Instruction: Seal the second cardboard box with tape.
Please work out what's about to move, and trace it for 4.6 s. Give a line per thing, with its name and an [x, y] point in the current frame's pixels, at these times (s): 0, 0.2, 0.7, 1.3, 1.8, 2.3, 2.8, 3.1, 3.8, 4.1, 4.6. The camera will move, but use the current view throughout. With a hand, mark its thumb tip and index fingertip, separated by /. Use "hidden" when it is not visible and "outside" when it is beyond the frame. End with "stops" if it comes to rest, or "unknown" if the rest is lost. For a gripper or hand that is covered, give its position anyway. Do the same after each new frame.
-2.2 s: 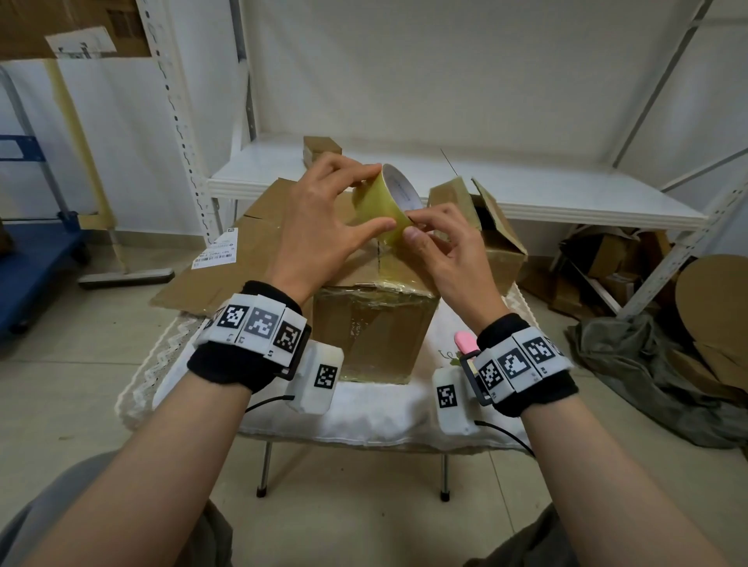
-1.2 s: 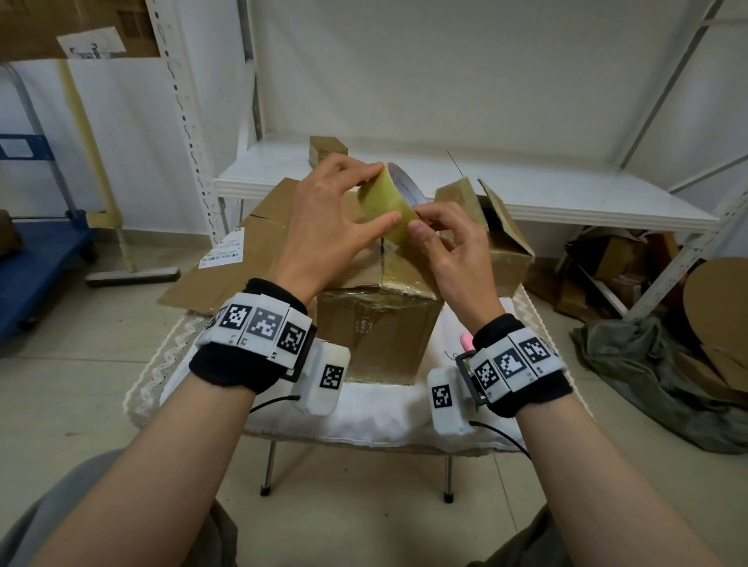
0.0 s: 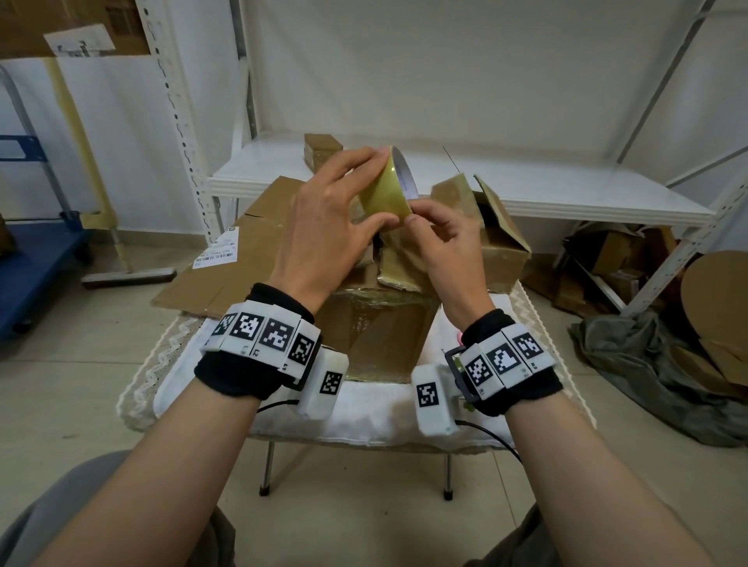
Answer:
yellow tape roll: [389, 187] [391, 191] [391, 194] [358, 205] [369, 225] [377, 215] [387, 209] [389, 212] stops
left hand: [396, 218]/[381, 152] [389, 208]/[387, 164] [391, 207]/[381, 190] [373, 203]/[360, 162] [364, 243]/[365, 187] [383, 231]/[367, 178] [402, 229]/[367, 183] [396, 234]/[369, 187] [396, 234]/[365, 207] [400, 232]/[369, 184] [403, 231]/[369, 188]
right hand: [402, 211]/[391, 206] [406, 213]/[396, 196] [405, 212]/[397, 199] [387, 235]/[390, 231] [405, 234]/[400, 233] [401, 237]/[411, 231] [384, 226]/[388, 236] [385, 225]/[390, 236] [387, 230]/[393, 244] stops

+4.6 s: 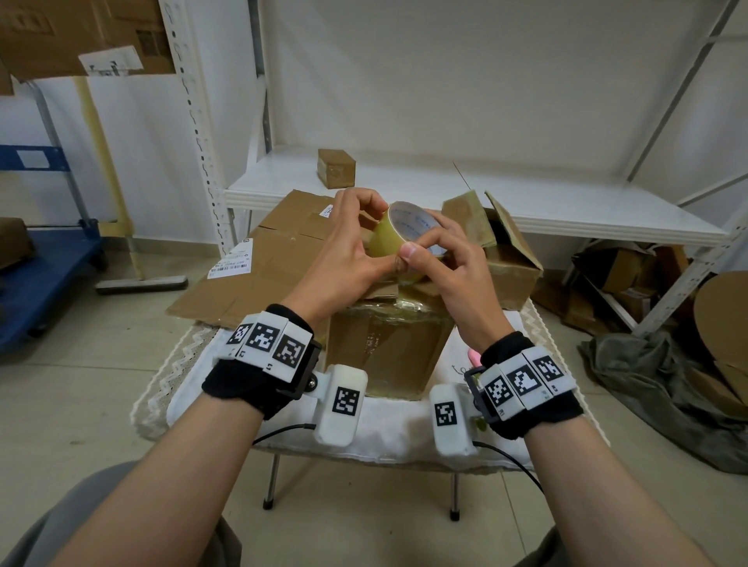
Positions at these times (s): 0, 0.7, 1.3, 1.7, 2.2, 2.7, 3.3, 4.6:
yellow tape roll: [404, 235] [403, 236] [404, 238] [404, 238] [404, 238] [409, 245] [411, 254] [413, 250]
left hand: [419, 249]/[386, 207] [417, 248]/[383, 204] [422, 248]/[388, 213] [417, 250]/[383, 203] [419, 249]/[382, 210] [379, 219]/[386, 206] [377, 230]/[377, 224] [381, 223]/[377, 215]
right hand: [407, 248]/[410, 260] [406, 248]/[409, 259] [410, 249]/[414, 261] [409, 245]/[412, 261] [411, 246]/[414, 263] [421, 240]/[425, 265] [422, 241]/[421, 250] [425, 238]/[429, 254]

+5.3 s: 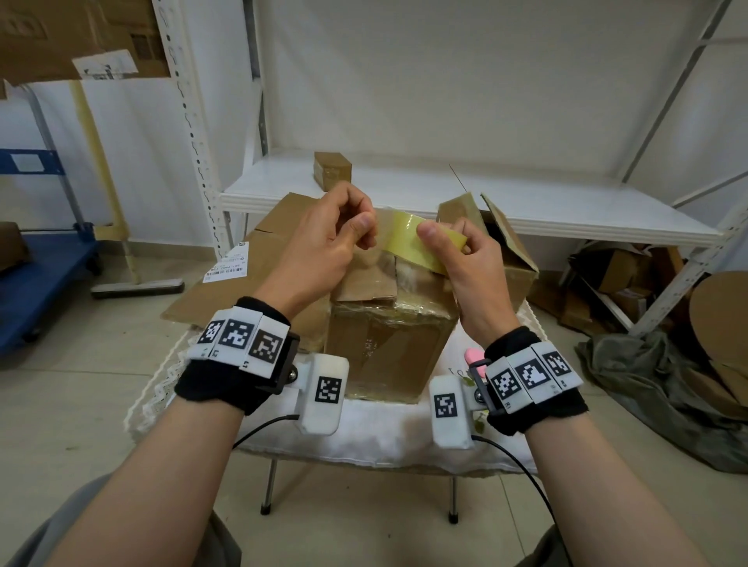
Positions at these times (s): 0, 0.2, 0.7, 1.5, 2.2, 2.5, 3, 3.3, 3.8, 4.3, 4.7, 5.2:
yellow tape roll: [422, 242] [420, 244] [407, 218] [399, 221] [391, 211] [390, 212] [388, 213] [387, 214] [390, 209] [390, 201] [389, 204] [387, 213]
left hand: [367, 214]/[371, 220] [368, 221]/[363, 214] [404, 154]/[400, 142] [393, 193]/[396, 189] [388, 201]/[396, 201] [390, 204]/[396, 204] [381, 208]/[383, 213] [380, 213]/[385, 214] [370, 216]/[373, 215] [374, 208]/[376, 211] [370, 210]/[371, 207] [366, 222]/[374, 211]
right hand: [418, 226]/[448, 251] [413, 223]/[437, 254] [426, 208]/[398, 230] [392, 249]/[390, 245] [395, 226]/[386, 215] [394, 230]/[384, 216] [396, 225]/[387, 212] [396, 225]/[387, 209] [397, 226]/[390, 208] [400, 226]/[388, 212] [400, 228]/[390, 217] [399, 232]/[388, 224]

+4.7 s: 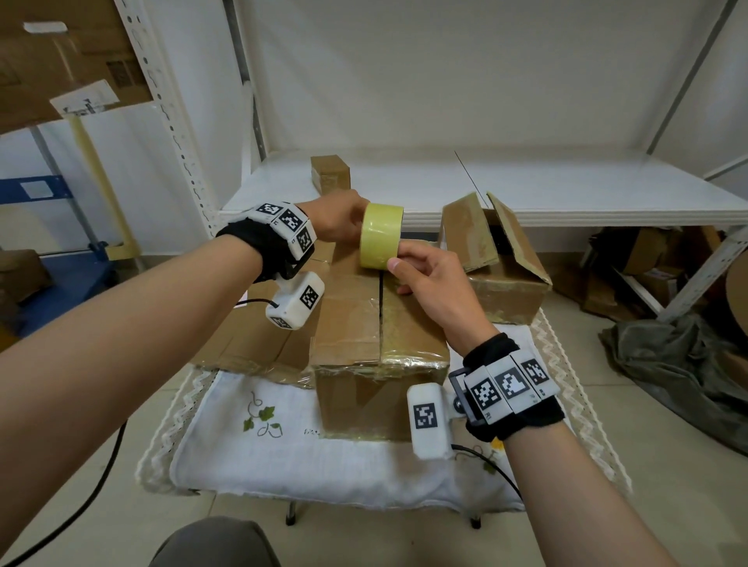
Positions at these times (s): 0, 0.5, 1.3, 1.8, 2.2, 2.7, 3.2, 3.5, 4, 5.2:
yellow tape roll: [381, 236] [378, 249] [380, 256] [384, 256] [388, 281] [380, 271] [383, 269] [384, 279] [414, 256] [375, 208]
cardboard box with closed flaps: [380, 340] [380, 340] [380, 340] [380, 340] [380, 340] [380, 340] [380, 340] [380, 340] [389, 339] [367, 322]
left hand: [365, 234]/[366, 231] [360, 250]/[368, 236] [369, 249]/[364, 234] [364, 255]/[360, 259] [368, 257]/[356, 264] [357, 261]/[356, 268] [363, 265]/[353, 282] [366, 271]/[374, 277] [358, 248]/[363, 277] [307, 234]/[288, 256]
right hand: [394, 261]/[383, 249] [392, 269]/[380, 259] [382, 274]/[374, 256] [376, 276]/[372, 281] [383, 284]/[384, 295] [374, 284]/[361, 267] [378, 276]/[367, 261] [374, 283]/[366, 268] [419, 255]/[407, 267] [402, 186]/[378, 228]

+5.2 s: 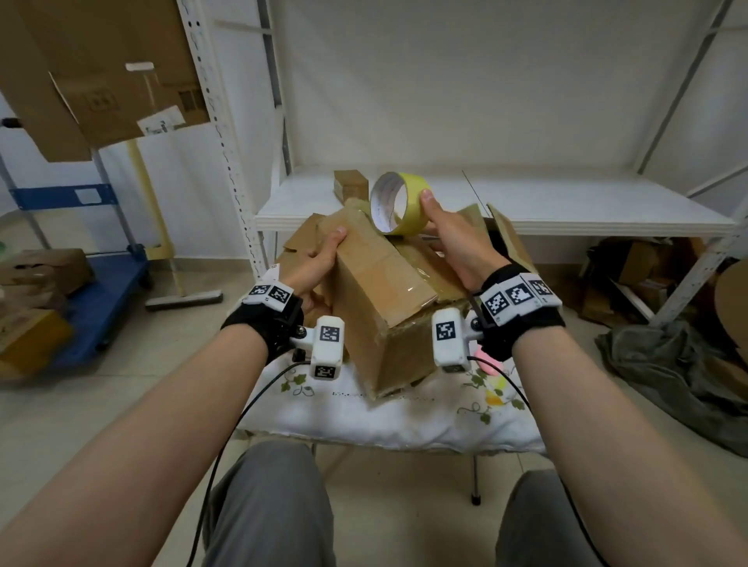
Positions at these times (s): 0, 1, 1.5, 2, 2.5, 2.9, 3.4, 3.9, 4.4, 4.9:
yellow tape roll: [400, 203] [389, 235] [390, 226] [390, 232] [398, 254] [407, 274] [410, 280] [414, 267] [410, 270] [438, 293]
cardboard box with closed flaps: [388, 297] [389, 323] [385, 322] [393, 328] stops
left hand: [348, 222]/[326, 245] [382, 278]/[380, 247] [378, 278]/[384, 267] [364, 277]/[374, 263] [371, 275]/[381, 268] [370, 273]/[382, 262] [387, 278]/[385, 276] [381, 273]/[398, 260] [389, 266]/[394, 277] [402, 282]/[409, 266]
right hand: [420, 187]/[400, 219] [382, 245]/[381, 252] [384, 218]/[378, 224] [382, 230]/[377, 240] [378, 251]/[383, 261] [390, 267]/[391, 280] [393, 274]/[392, 282] [405, 242]/[402, 262] [406, 247]/[394, 280] [427, 252]/[426, 286]

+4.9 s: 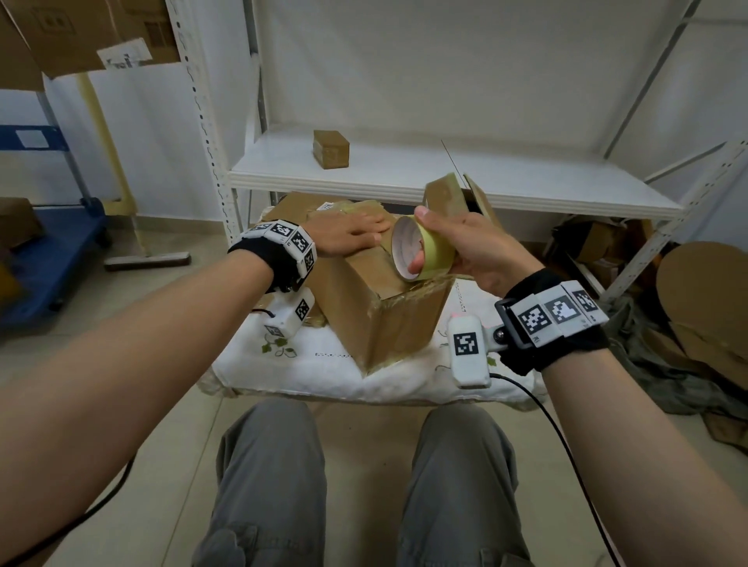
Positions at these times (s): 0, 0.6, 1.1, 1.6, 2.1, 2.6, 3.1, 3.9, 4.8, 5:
yellow tape roll: [421, 247] [418, 245] [416, 247] [450, 290] [447, 315] [438, 326] [419, 322] stops
small pink cutter: [463, 323] [463, 323] [463, 323] [463, 323] [463, 323] [463, 323] [463, 323] [464, 311] [440, 261] [428, 275]
left hand: [385, 238]/[392, 225] [397, 251]/[383, 254] [397, 253]/[371, 249] [410, 259]/[378, 251] [415, 268]/[381, 249] [432, 274]/[399, 272] [409, 289]/[384, 271] [400, 305]/[390, 265] [416, 300]/[388, 265] [417, 299]/[387, 265]
right hand: [414, 205]/[410, 240] [416, 206]/[404, 240] [405, 229]/[409, 253] [435, 249]/[436, 280] [433, 285]/[428, 299] [431, 302]/[418, 311] [470, 305]/[460, 301] [461, 310]/[456, 307] [446, 269]/[430, 248] [432, 279]/[415, 264]

